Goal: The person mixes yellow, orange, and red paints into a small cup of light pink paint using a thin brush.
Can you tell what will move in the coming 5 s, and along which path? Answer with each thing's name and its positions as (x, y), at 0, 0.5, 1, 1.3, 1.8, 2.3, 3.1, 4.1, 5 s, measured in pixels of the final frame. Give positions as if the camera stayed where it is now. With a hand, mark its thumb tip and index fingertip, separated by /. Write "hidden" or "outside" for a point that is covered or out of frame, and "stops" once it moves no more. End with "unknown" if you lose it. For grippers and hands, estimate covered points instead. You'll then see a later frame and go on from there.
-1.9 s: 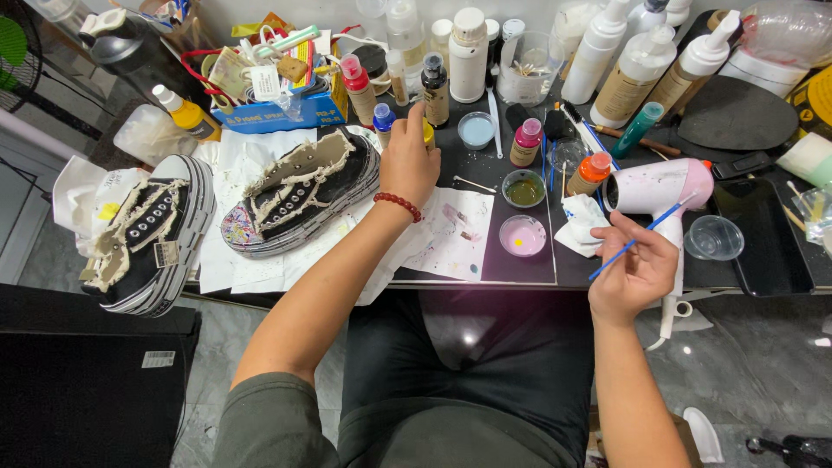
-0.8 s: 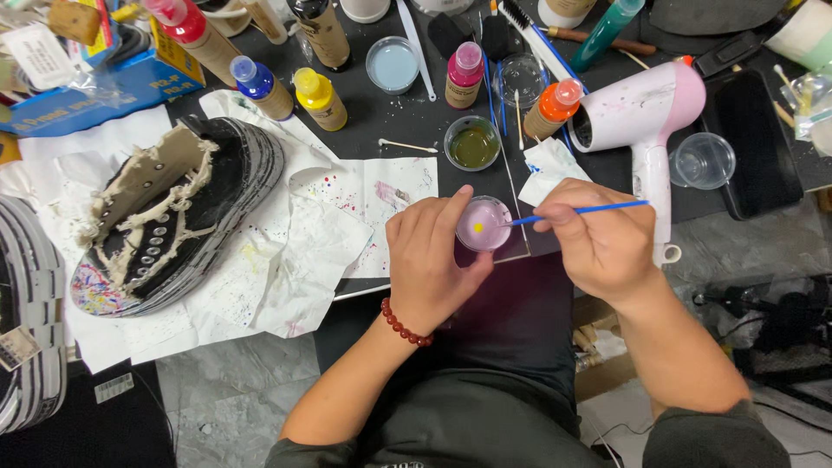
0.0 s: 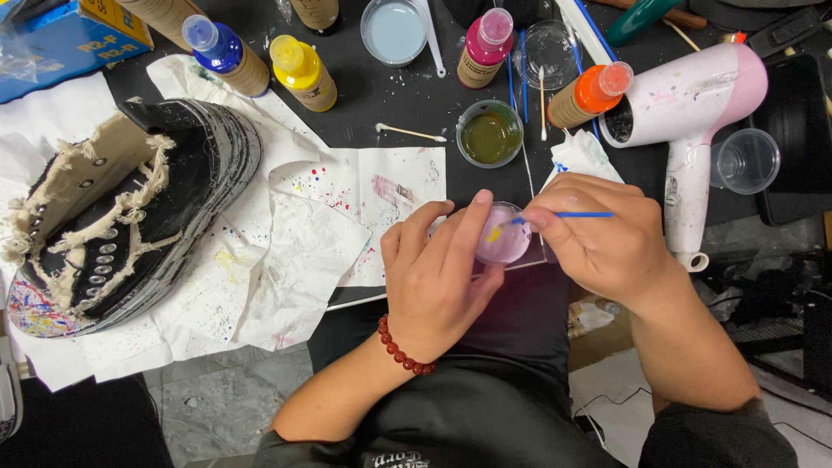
thin blue paintbrush: (556, 217) (547, 232) (544, 238) (555, 219) (548, 237) (544, 244) (557, 225) (579, 426) (526, 421)
small cup of light pink paint: (501, 234) (499, 236) (500, 237) (499, 238) (499, 240) (499, 239) (501, 239) (492, 342) (474, 341)
left hand: (487, 261)/(484, 193) (488, 263)/(474, 189) (488, 265)/(469, 190) (486, 268)/(462, 188) (485, 267)/(453, 187) (488, 265)/(448, 187) (490, 270)/(455, 190) (496, 367)/(401, 345) (479, 366)/(381, 344)
right hand: (525, 216)/(530, 218) (527, 221)/(530, 220) (523, 231)/(525, 229) (527, 219)/(530, 223) (528, 225)/(530, 225) (529, 232)/(528, 231) (536, 225)/(533, 227) (536, 416)/(541, 409) (489, 403)/(495, 406)

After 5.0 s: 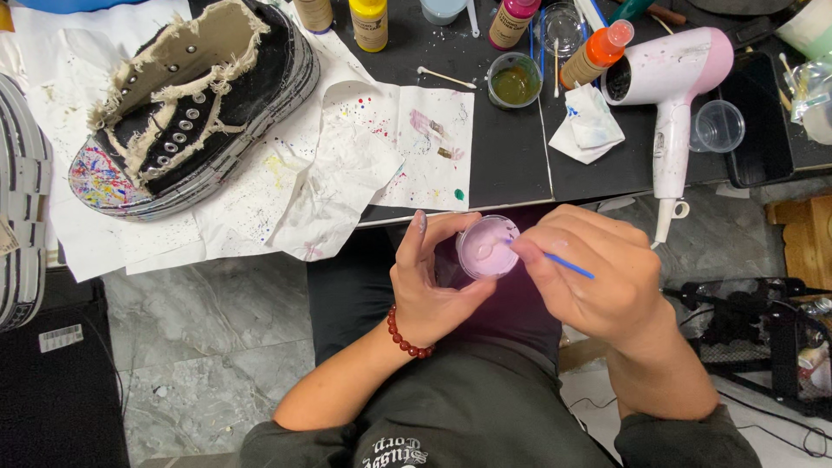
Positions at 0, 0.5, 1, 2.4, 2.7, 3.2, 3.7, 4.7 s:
thin blue paintbrush: (546, 256) (532, 260) (528, 263) (526, 248) (541, 229) (564, 231) (620, 148) (608, 144)
small cup of light pink paint: (489, 247) (484, 246) (483, 242) (483, 240) (486, 238) (499, 226) (535, 160) (526, 154)
left hand: (492, 272)/(419, 209) (488, 270)/(414, 206) (490, 268)/(418, 206) (490, 265)/(412, 204) (490, 264)/(420, 202) (500, 250)/(456, 187) (530, 189)/(527, 101) (577, 77)/(618, 14)
right hand: (513, 249)/(520, 244) (512, 235)/(517, 240) (506, 245)/(509, 242) (516, 235)/(516, 235) (522, 228)/(522, 231) (549, 215)/(542, 218) (586, 141)/(575, 142) (594, 157)/(592, 120)

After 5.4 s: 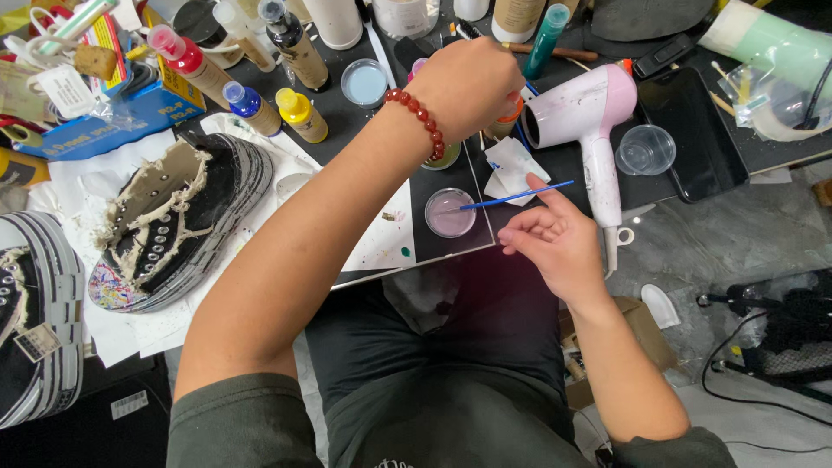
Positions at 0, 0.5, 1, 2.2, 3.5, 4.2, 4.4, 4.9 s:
orange paint bottle: (503, 120) (506, 123) (503, 120) (425, 328) (397, 177) stops
left hand: (506, 96)/(498, 98) (492, 98)/(494, 97) (487, 99)/(497, 94) (394, 304)/(410, 303) (428, 208)/(435, 189) stops
right hand: (509, 236)/(527, 179) (510, 237)/(519, 194) (518, 269)/(528, 225) (407, 346)/(415, 311) (546, 217)/(544, 214) stops

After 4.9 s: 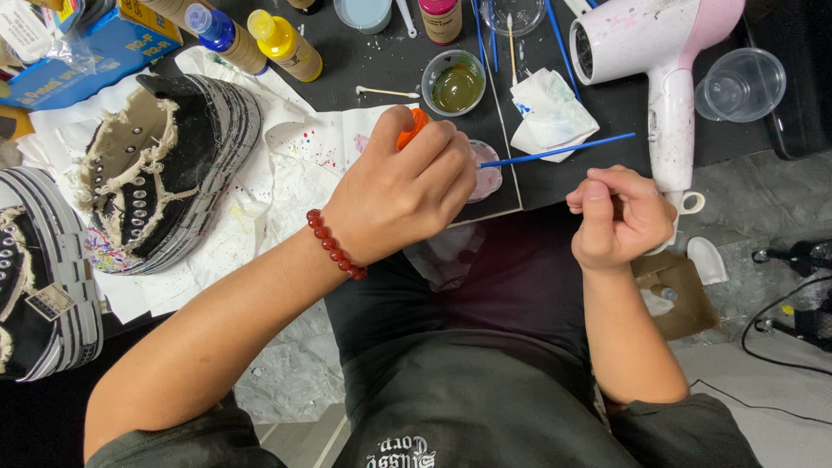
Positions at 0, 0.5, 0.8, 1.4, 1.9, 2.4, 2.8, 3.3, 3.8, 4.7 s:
thin blue paintbrush: (553, 152) (553, 152) (553, 152) (553, 152) (552, 162) (520, 173) (506, 167) (506, 164) (504, 176) (474, 337)
small cup of light pink paint: (478, 172) (478, 172) (478, 172) (478, 172) (478, 172) (478, 172) (477, 180) (484, 185) (487, 188) (454, 289)
orange paint bottle: (415, 134) (443, 170) (440, 169) (405, 134) (362, 33) (373, 51) (379, 67) stops
left hand: (454, 171)/(460, 150) (445, 176)/(454, 159) (431, 184)/(448, 148) (425, 170)/(399, 83) (376, 34)/outside (387, 68)/(361, 3) (486, 224)/(460, 128) (478, 218)/(453, 124) (479, 214)/(451, 119) (455, 318)/(361, 260)
right hand: (597, 179)/(595, 175) (597, 180)/(596, 176) (598, 182)/(596, 177) (586, 169)/(596, 147) (565, 151)/(560, 138) (522, 157)/(528, 161) (496, 170)/(507, 165) (493, 158)/(498, 158) (490, 176)/(501, 177) (450, 323)/(459, 317)

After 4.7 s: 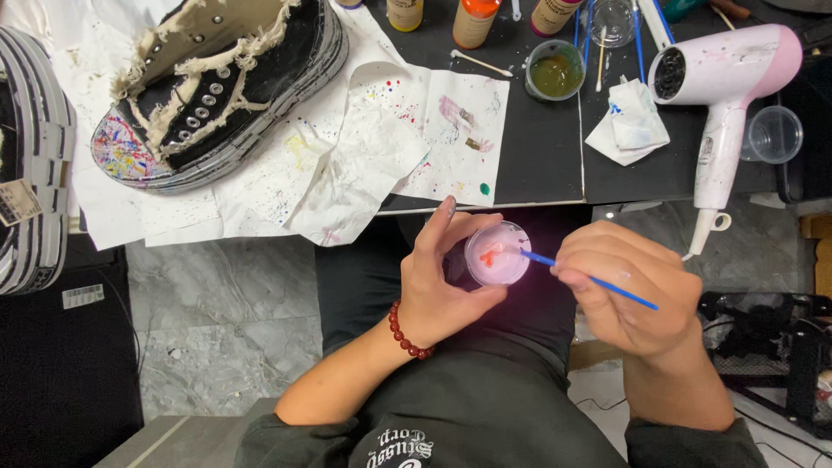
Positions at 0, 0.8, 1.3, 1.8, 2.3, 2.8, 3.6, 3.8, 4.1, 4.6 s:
thin blue paintbrush: (581, 276) (535, 295) (526, 305) (526, 287) (521, 303) (511, 307) (507, 310) (505, 311) (507, 292) (498, 289)
small cup of light pink paint: (497, 255) (470, 269) (470, 270) (468, 271) (467, 275) (462, 276) (457, 280) (456, 279) (457, 277) (447, 264)
left hand: (503, 279)/(446, 198) (487, 280)/(422, 245) (487, 282)/(421, 238) (486, 283)/(423, 236) (487, 285)/(425, 235) (486, 279)/(429, 234) (487, 286)/(450, 221) (484, 287)/(459, 242) (478, 282)/(455, 245) (463, 274)/(431, 234)
right hand: (553, 262)/(566, 256) (515, 287)/(522, 282) (506, 295)/(513, 288) (502, 276)/(512, 276) (496, 289)/(502, 290) (496, 297)/(500, 291) (493, 297)/(492, 297) (488, 303)/(490, 299) (493, 281)/(495, 282) (479, 273)/(477, 279)

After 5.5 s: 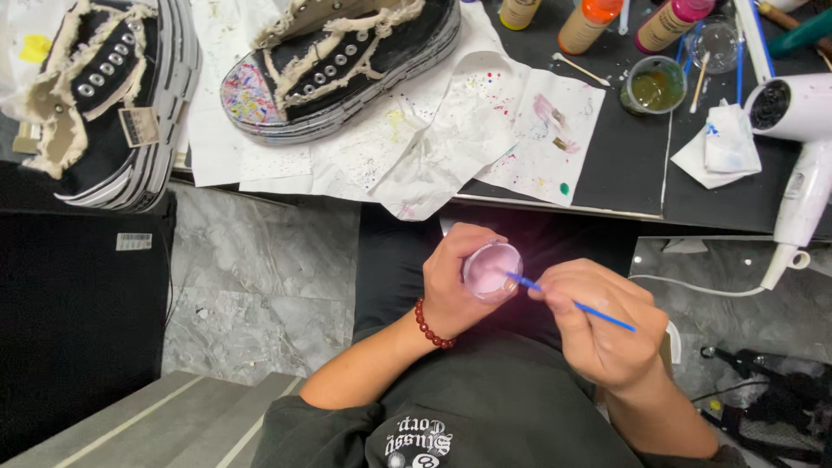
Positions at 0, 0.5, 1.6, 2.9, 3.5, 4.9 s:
thin blue paintbrush: (567, 300) (561, 312) (549, 304) (590, 290) (588, 289) (560, 308)
left hand: (520, 273)/(489, 236) (527, 275)/(505, 239) (529, 271)/(507, 236) (520, 266)/(500, 229) (521, 273)/(499, 231) (528, 277)/(511, 227)
right hand: (550, 283)/(551, 286) (541, 300)/(548, 298) (530, 293)/(538, 291) (574, 277)/(573, 274) (574, 271)/(569, 276) (541, 303)/(548, 298)

